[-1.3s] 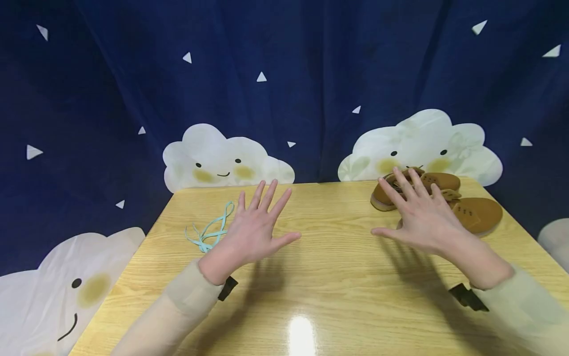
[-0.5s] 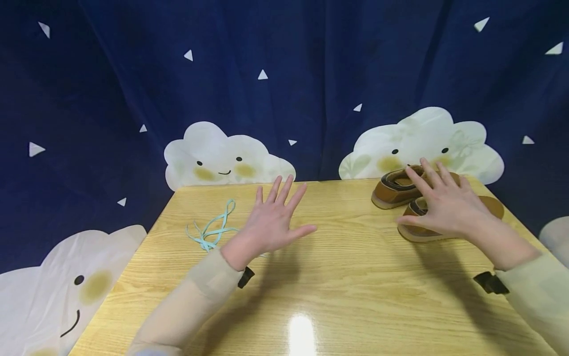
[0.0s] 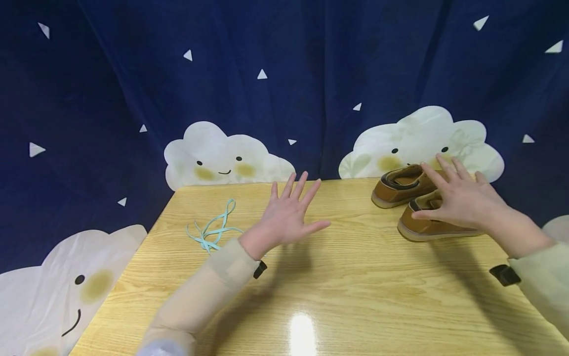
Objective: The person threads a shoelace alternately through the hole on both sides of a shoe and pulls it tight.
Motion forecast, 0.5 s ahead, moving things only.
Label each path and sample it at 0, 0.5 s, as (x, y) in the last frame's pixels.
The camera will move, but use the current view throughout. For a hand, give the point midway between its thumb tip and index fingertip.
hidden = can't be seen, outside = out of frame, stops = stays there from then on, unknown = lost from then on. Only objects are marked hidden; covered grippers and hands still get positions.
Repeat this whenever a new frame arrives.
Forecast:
right hand: (418, 188) (433, 186)

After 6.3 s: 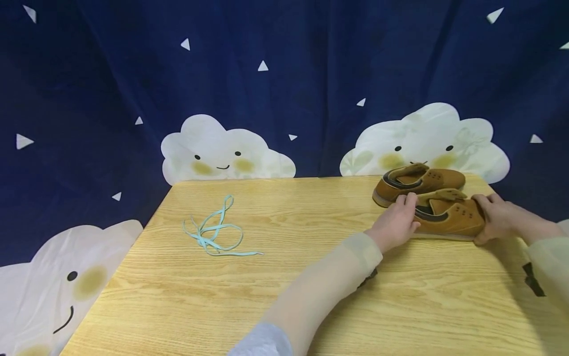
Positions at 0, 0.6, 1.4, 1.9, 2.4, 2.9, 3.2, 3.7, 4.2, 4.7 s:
brown leather shoe: (446, 218) (436, 212) (403, 209) (376, 210) (349, 215) (333, 216) (327, 218) (324, 226) stops
left hand: (420, 214) (407, 208) (366, 206) (340, 207) (314, 212) (300, 214) (295, 214) (291, 219) stops
right hand: (476, 221) (466, 217) (435, 212) (410, 213) (383, 216) (367, 218) (361, 222) (355, 231) (354, 231) (351, 226)

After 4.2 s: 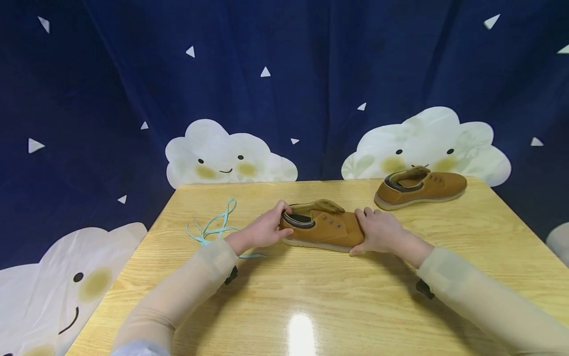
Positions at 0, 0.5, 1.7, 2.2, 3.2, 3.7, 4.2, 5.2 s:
light blue shoelace: (214, 230) (214, 230) (214, 230) (215, 228) (215, 222) (220, 238) (238, 249) (241, 249)
left hand: (294, 222) (294, 222) (263, 246) (254, 255) (261, 230) (291, 220) (327, 230) (338, 240)
right hand: (355, 233) (353, 228) (344, 227) stops

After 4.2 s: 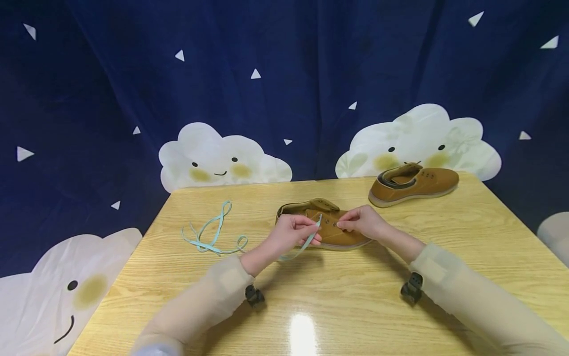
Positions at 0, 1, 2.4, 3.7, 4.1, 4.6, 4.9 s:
light blue shoelace: (232, 250) (235, 250) (236, 251) (236, 251) (240, 249) (279, 259) (282, 254)
left hand: (322, 229) (333, 239) (338, 233) (336, 232) (329, 218) (324, 218) (323, 220)

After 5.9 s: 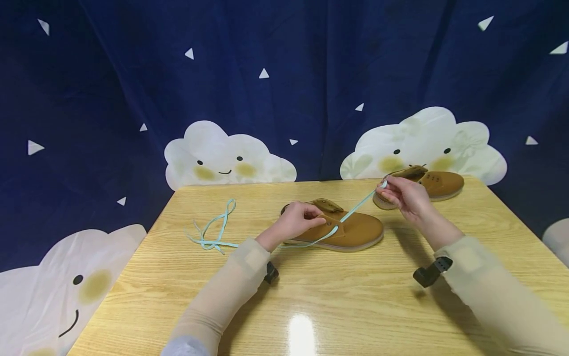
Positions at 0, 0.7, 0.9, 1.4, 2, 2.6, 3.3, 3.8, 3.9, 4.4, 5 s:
light blue shoelace: (298, 246) (311, 246) (314, 244) (323, 240) (323, 240) (324, 242) (315, 248) (311, 249) (310, 250) (306, 251) (304, 251)
left hand: (327, 221) (327, 221) (328, 221) (327, 221) (328, 221) (329, 218) (329, 198) stops
right hand: (387, 179) (423, 162) (435, 158) (471, 140) (479, 138) (465, 141) (414, 160) (388, 175) (383, 177) (360, 195) (348, 212)

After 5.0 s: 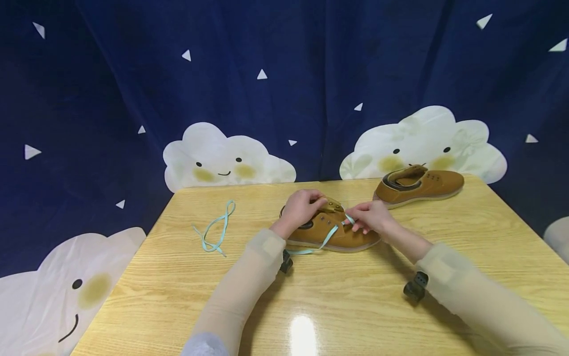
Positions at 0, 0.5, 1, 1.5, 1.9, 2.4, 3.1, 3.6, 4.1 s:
left hand: (329, 200) (330, 200) (330, 202) (329, 202) (336, 206) (337, 201) (317, 184) (300, 184) (270, 177)

